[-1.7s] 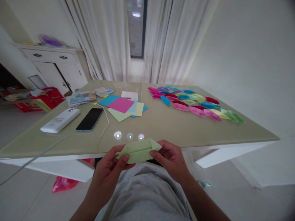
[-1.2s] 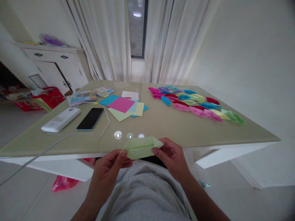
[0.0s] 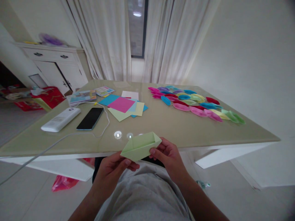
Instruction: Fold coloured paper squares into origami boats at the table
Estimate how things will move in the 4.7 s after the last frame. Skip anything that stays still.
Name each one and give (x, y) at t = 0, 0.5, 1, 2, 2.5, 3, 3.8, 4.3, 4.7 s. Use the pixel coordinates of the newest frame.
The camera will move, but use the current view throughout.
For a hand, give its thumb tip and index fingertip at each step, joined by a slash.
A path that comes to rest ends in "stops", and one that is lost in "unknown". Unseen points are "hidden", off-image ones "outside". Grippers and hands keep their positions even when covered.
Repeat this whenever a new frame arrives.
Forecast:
light green origami boat: (141, 146) (141, 146) (141, 146) (141, 147) (141, 148) (141, 149) (141, 149) stops
left hand: (133, 156)/(134, 161) (132, 156)/(133, 160) (133, 158)/(134, 161) (130, 156)/(131, 145) (129, 153)/(132, 155) (124, 157)/(122, 148) (118, 157)/(122, 155) (118, 163)/(125, 163) (127, 161)/(127, 158)
right hand: (150, 149)/(149, 141) (149, 150)/(148, 142) (149, 149)/(149, 142) (149, 152)/(150, 144) (148, 154)/(149, 145) (149, 153)/(149, 145) (151, 151)/(150, 145) (152, 150)/(152, 151) (151, 149)/(152, 149)

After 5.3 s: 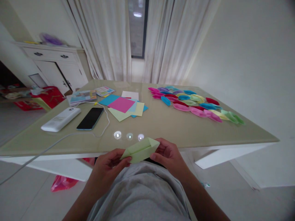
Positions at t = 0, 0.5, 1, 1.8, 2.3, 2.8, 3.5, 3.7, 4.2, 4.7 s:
light green origami boat: (141, 150) (141, 152) (142, 157) (144, 137) (144, 142) (143, 174) (143, 168) (141, 165) (140, 160) (141, 158)
left hand: (132, 158)/(132, 156) (127, 161)/(126, 156) (128, 161)/(131, 159) (131, 137)/(136, 137) (135, 142)/(134, 143) (131, 167)/(131, 169) (128, 176)/(128, 169) (129, 172)/(129, 173) (130, 169)/(136, 171) (129, 166)/(136, 165)
right hand: (150, 153)/(149, 146) (154, 143)/(152, 149) (153, 150)/(151, 150) (155, 135)/(151, 136) (154, 137)/(151, 139) (153, 168)/(152, 171) (164, 160)/(155, 164) (155, 168)/(156, 169) (151, 167)/(149, 169) (152, 165)/(149, 167)

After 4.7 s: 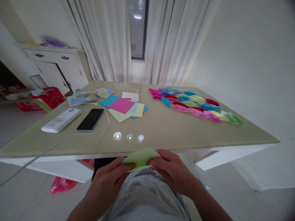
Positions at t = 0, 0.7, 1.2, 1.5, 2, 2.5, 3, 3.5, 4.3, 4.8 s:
light green origami boat: (141, 160) (140, 155) (144, 169) (147, 180) (144, 175) (140, 161) (138, 144) (139, 147) (140, 146) (142, 151)
left hand: (129, 168)/(136, 166) (134, 172)/(138, 167) (134, 170)/(136, 148) (131, 172)/(135, 160) (125, 170)/(132, 172) (124, 169)/(133, 163) (129, 150)/(134, 149) (126, 154)/(132, 154) (131, 153)/(130, 153) (131, 155)/(128, 157)
right hand: (152, 166)/(149, 169) (149, 162)/(143, 158) (150, 172)/(148, 173) (152, 172)/(149, 174) (153, 176)/(145, 169) (154, 172)/(145, 159) (148, 149)/(144, 146) (155, 154)/(149, 153) (155, 151)/(154, 152) (154, 158)/(153, 153)

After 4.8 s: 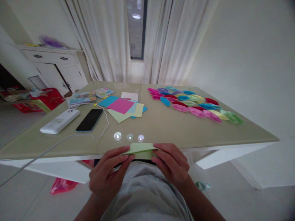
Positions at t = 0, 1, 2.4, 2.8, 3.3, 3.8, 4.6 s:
light green origami boat: (141, 151) (139, 155) (140, 156) (140, 157) (141, 156) (142, 160) (141, 164)
left hand: (130, 155)/(128, 157) (126, 158)/(132, 157) (124, 158)/(129, 157) (124, 160)/(127, 159) (126, 158)/(128, 162) (121, 159)/(123, 159) (120, 165)/(123, 161)
right hand: (154, 157)/(152, 153) (147, 156)/(147, 154) (154, 155)/(152, 158) (153, 155)/(154, 158) (155, 153)/(154, 157) (158, 151)/(158, 153) (158, 156)/(157, 152)

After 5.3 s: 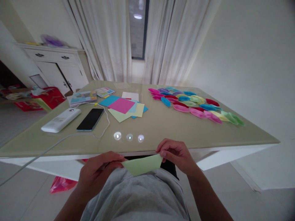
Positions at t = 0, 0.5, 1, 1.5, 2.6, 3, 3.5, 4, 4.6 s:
light green origami boat: (142, 165) (142, 164) (142, 164) (143, 166) (141, 159) stops
left hand: (117, 161)/(123, 159) (119, 163)/(123, 165) (119, 160)/(122, 163) (124, 172)/(126, 168) (129, 164)/(133, 163) (128, 165)/(134, 161) (127, 163)/(132, 162) (124, 162)/(128, 163) (126, 162)/(132, 164)
right hand: (161, 153)/(161, 156) (161, 151)/(162, 155) (161, 153)/(162, 157) (161, 153)/(161, 157) (153, 162)/(150, 164) (148, 166)/(147, 166) (149, 164)/(149, 164) stops

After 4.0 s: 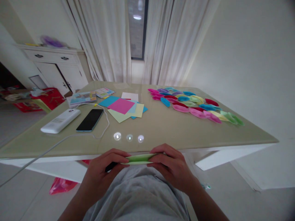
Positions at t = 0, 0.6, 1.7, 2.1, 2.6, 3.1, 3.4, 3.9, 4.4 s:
light green origami boat: (140, 159) (140, 160) (142, 164) (143, 170) (147, 179) (143, 178) (146, 178) (165, 124) (166, 120)
left hand: (124, 162)/(128, 163) (126, 163)/(131, 165) (126, 166)/(133, 171) (132, 176)/(136, 181) (124, 188)/(131, 198) (119, 176)/(128, 173) (125, 175)/(132, 187) (134, 126)/(136, 121) (143, 119)/(144, 115)
right hand: (149, 164)/(148, 164) (148, 165)/(149, 165) (149, 168)/(150, 170) (149, 177)/(152, 175) (175, 186)/(165, 173) (167, 165)/(159, 178) (169, 172)/(165, 172) (179, 135)/(172, 135) (180, 126)/(173, 126)

